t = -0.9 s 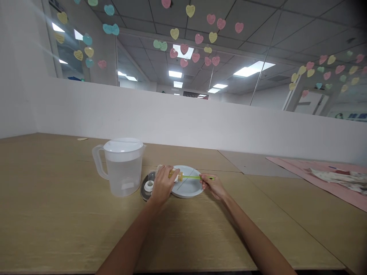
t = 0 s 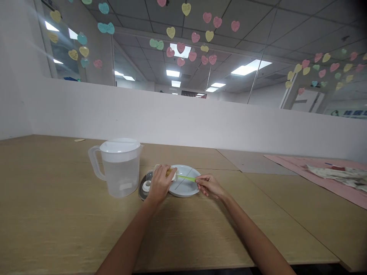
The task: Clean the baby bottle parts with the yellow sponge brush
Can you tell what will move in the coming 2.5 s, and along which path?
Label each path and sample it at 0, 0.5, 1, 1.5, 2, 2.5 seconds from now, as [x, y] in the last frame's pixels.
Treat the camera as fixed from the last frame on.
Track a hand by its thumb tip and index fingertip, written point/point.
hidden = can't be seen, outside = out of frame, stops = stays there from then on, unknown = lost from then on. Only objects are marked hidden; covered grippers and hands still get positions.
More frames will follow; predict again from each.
right hand: [196, 182]/[196, 186] [196, 178]/[195, 184] [195, 176]/[194, 180] [192, 182]/[189, 184] [194, 180]/[192, 185] [193, 179]/[190, 180]

